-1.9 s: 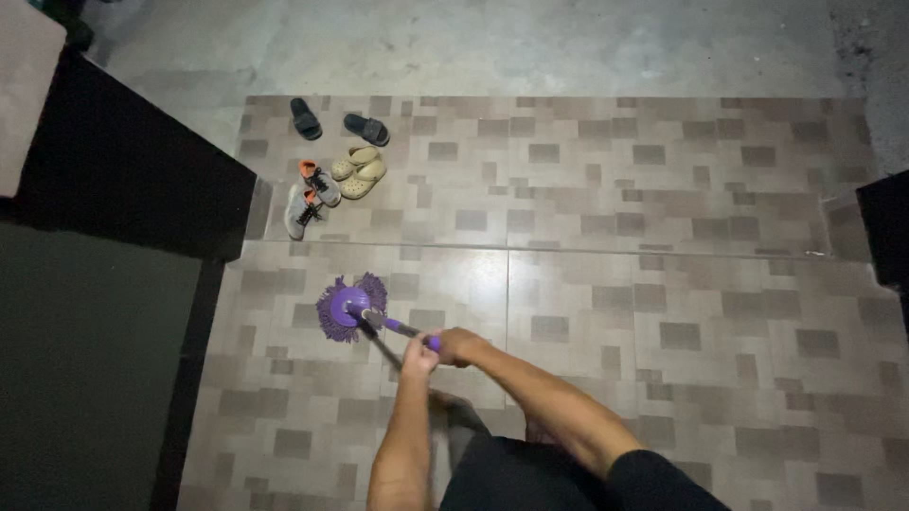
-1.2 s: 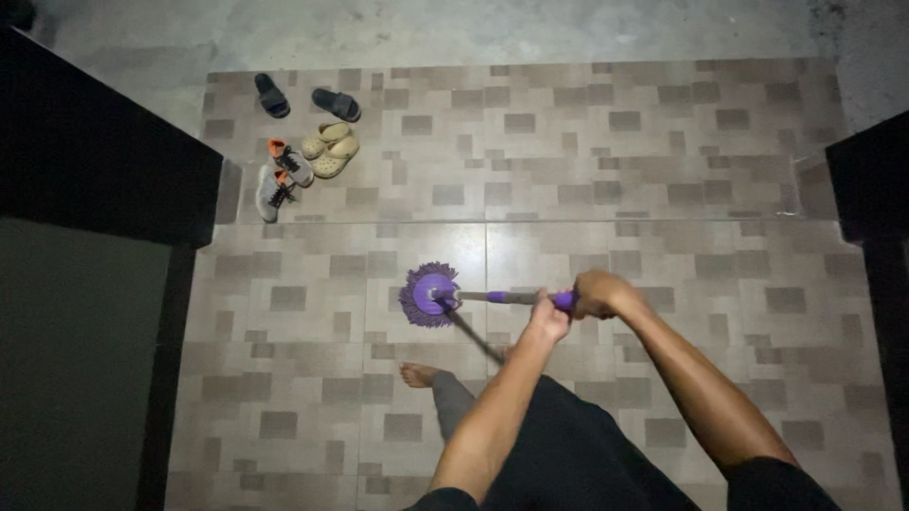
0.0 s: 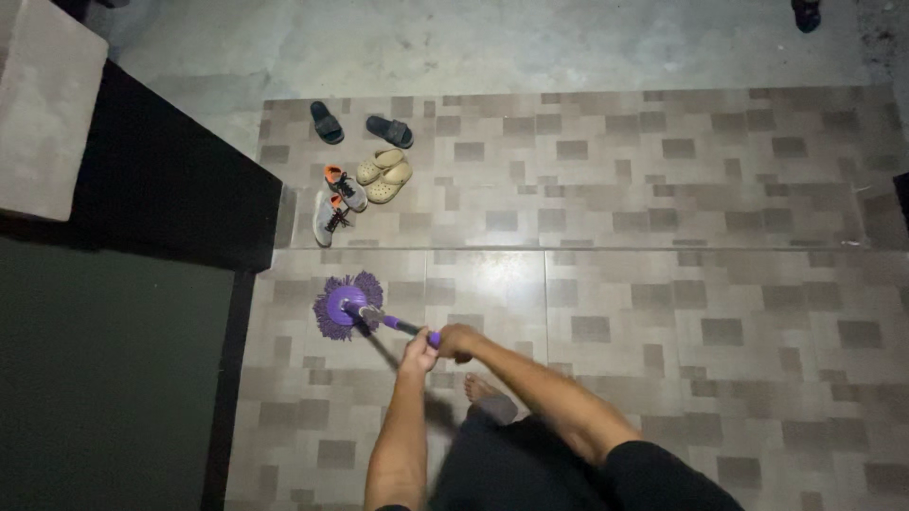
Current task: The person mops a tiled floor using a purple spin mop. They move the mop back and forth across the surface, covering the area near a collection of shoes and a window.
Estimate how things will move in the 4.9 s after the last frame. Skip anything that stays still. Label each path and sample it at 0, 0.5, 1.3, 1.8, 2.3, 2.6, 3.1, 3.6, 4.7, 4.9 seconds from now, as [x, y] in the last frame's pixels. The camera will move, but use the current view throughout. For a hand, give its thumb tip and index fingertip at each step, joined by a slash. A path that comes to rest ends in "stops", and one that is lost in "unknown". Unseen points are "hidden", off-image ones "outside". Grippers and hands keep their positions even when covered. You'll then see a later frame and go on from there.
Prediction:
purple spin mop: [355, 308] [453, 312] [353, 303] [361, 312] [434, 321] [391, 322] [292, 330] [378, 329] [261, 330] [273, 330]
left hand: [427, 313]/[435, 315] [556, 293]/[571, 295] [436, 317]/[449, 317] [474, 295]/[481, 293] [555, 296]/[555, 296] [496, 307]/[502, 307] [380, 335]/[386, 338] [484, 294]/[499, 293] [360, 331]/[365, 329] [368, 323]/[382, 314]
right hand: [434, 352]/[447, 352] [589, 328]/[597, 328] [458, 349]/[468, 339] [509, 316]/[513, 311] [594, 329]/[594, 324] [535, 338]/[538, 331] [398, 365]/[414, 361] [533, 318]/[541, 312] [374, 357]/[387, 347] [398, 346]/[408, 337]

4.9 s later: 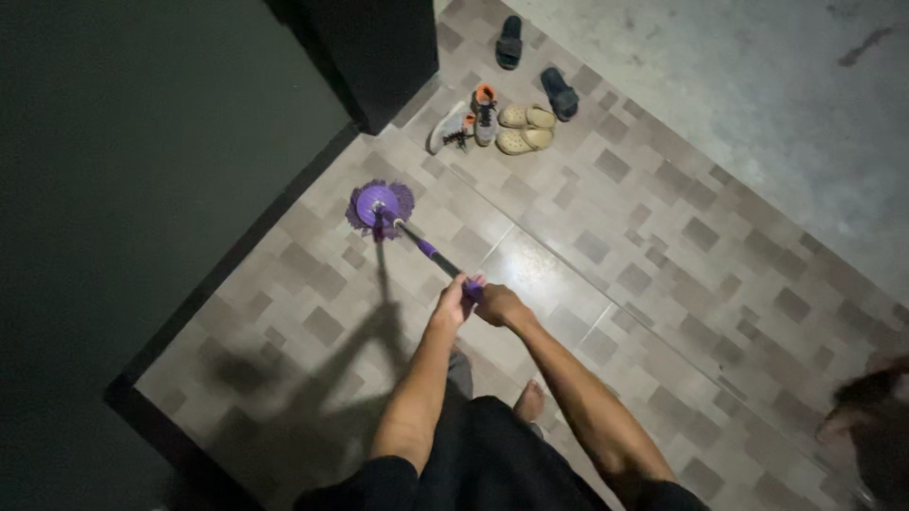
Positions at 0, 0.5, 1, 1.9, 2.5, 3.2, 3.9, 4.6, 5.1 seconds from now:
purple spin mop: [385, 213] [496, 284] [453, 223] [482, 235] [461, 220] [418, 204] [492, 303] [359, 223] [433, 275]
left hand: [463, 267]/[478, 268] [601, 337]/[598, 346] [525, 281]/[534, 296] [589, 292]/[592, 301] [555, 267]/[557, 271] [507, 261]/[509, 268] [586, 346]/[594, 354] [423, 267]/[426, 269] [529, 310]/[542, 320]
right hand: [476, 308]/[487, 305] [620, 405]/[635, 404] [533, 343]/[549, 343] [614, 355]/[620, 347] [565, 321]/[569, 318] [513, 321]/[525, 320] [618, 415]/[622, 414] [420, 326]/[435, 324] [558, 374]/[566, 373]

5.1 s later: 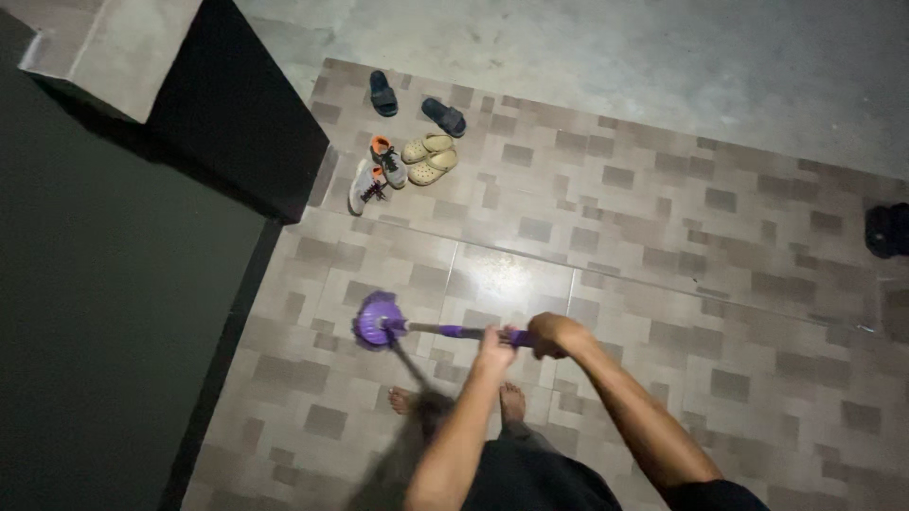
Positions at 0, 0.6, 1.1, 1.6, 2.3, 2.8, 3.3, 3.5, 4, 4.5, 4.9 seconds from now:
purple spin mop: [389, 324] [411, 340] [299, 337] [372, 343] [395, 350] [302, 354] [387, 357] [447, 361] [415, 374] [287, 389] [347, 410]
left hand: [489, 313]/[504, 316] [500, 326]/[514, 330] [374, 338]/[380, 344] [484, 332]/[488, 336] [467, 334]/[491, 335] [367, 349]/[388, 350] [502, 333]/[512, 333] [566, 336]/[571, 342] [508, 362]/[518, 364] [370, 398]/[376, 402] [454, 396]/[454, 400]
right hand: [539, 357]/[546, 352] [546, 365]/[551, 360] [394, 387]/[401, 383] [518, 378]/[520, 370] [510, 369]/[516, 365] [385, 403]/[391, 390] [549, 374]/[555, 368] [621, 387]/[623, 380] [548, 404]/[558, 401] [389, 465]/[394, 460] [483, 450]/[493, 446]

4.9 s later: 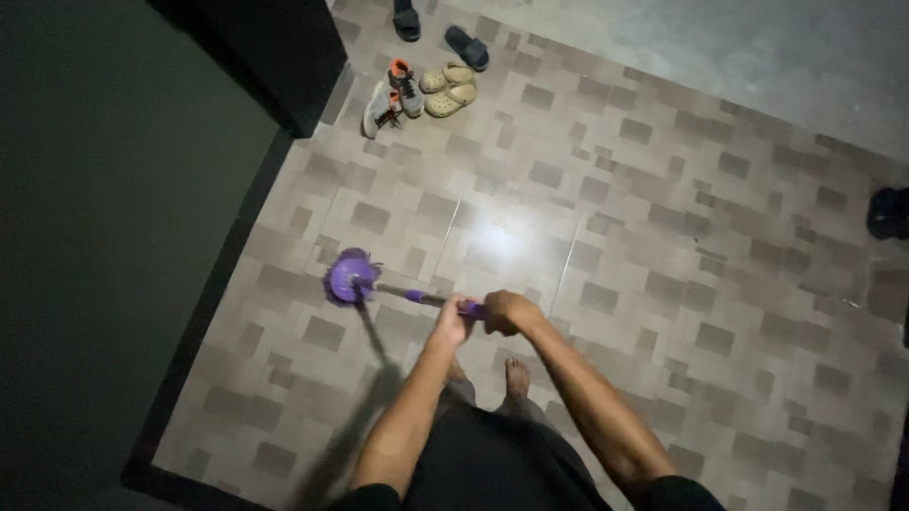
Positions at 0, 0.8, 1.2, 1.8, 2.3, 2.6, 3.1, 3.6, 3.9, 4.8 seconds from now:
purple spin mop: [361, 282] [426, 302] [339, 289] [464, 325] [469, 340] [383, 328] [374, 328] [503, 344] [454, 347] [349, 338]
left hand: [464, 285]/[464, 289] [519, 316]/[531, 320] [406, 312]/[420, 316] [569, 313]/[587, 316] [576, 330]/[583, 332] [466, 339]/[474, 342] [471, 321]/[479, 325] [618, 338]/[623, 344] [557, 340]/[564, 345] [450, 338]/[471, 338]
right hand: [490, 331]/[499, 328] [553, 364]/[558, 356] [425, 365]/[425, 356] [612, 365]/[616, 360] [613, 378]/[618, 372] [483, 383]/[481, 379] [501, 367]/[512, 363] [665, 395]/[672, 391] [596, 394]/[598, 389] [478, 385]/[476, 375]

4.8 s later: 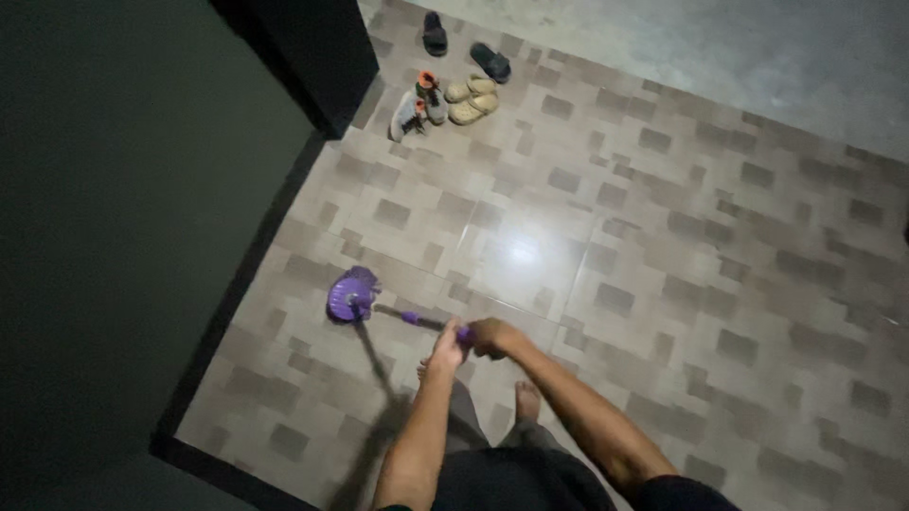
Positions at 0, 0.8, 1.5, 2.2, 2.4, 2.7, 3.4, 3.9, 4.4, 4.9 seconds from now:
purple spin mop: [359, 301] [452, 321] [339, 291] [478, 349] [456, 352] [368, 355] [353, 354] [377, 354] [281, 358] [360, 376]
left hand: [455, 306]/[474, 307] [526, 327]/[549, 334] [420, 302]/[431, 306] [564, 340]/[588, 343] [536, 339]/[558, 345] [454, 347]/[473, 354] [463, 349]/[470, 353] [469, 355]/[487, 361] [356, 364]/[373, 363] [462, 362]/[473, 363]
right hand: [481, 354]/[479, 345] [563, 370]/[574, 366] [437, 347]/[442, 346] [623, 386]/[624, 382] [587, 386]/[591, 383] [471, 403]/[484, 392] [484, 397]/[490, 389] [490, 403]/[497, 392] [352, 425]/[363, 408] [492, 407]/[493, 401]

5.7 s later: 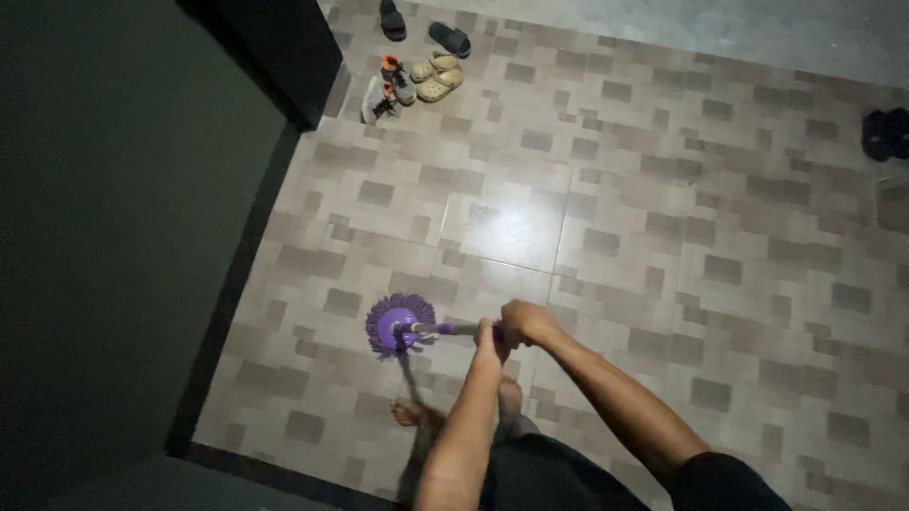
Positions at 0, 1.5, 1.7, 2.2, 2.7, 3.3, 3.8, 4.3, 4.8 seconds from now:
purple spin mop: [405, 329] [402, 332] [357, 329] [334, 328] [450, 333] [386, 335] [326, 332] [441, 333] [439, 332]
left hand: [486, 312]/[499, 317] [491, 325]/[504, 333] [442, 331]/[457, 339] [426, 321]/[438, 325] [532, 318]/[551, 328] [475, 328]/[485, 335] [417, 338]/[424, 344] [549, 325]/[554, 328] [543, 340]/[544, 343]
right hand: [512, 345]/[519, 340] [515, 359]/[521, 351] [456, 377]/[467, 367] [450, 366]/[455, 359] [573, 356]/[574, 350] [488, 373]/[496, 361] [425, 387]/[428, 380] [576, 365]/[575, 355] [562, 384]/[570, 378]

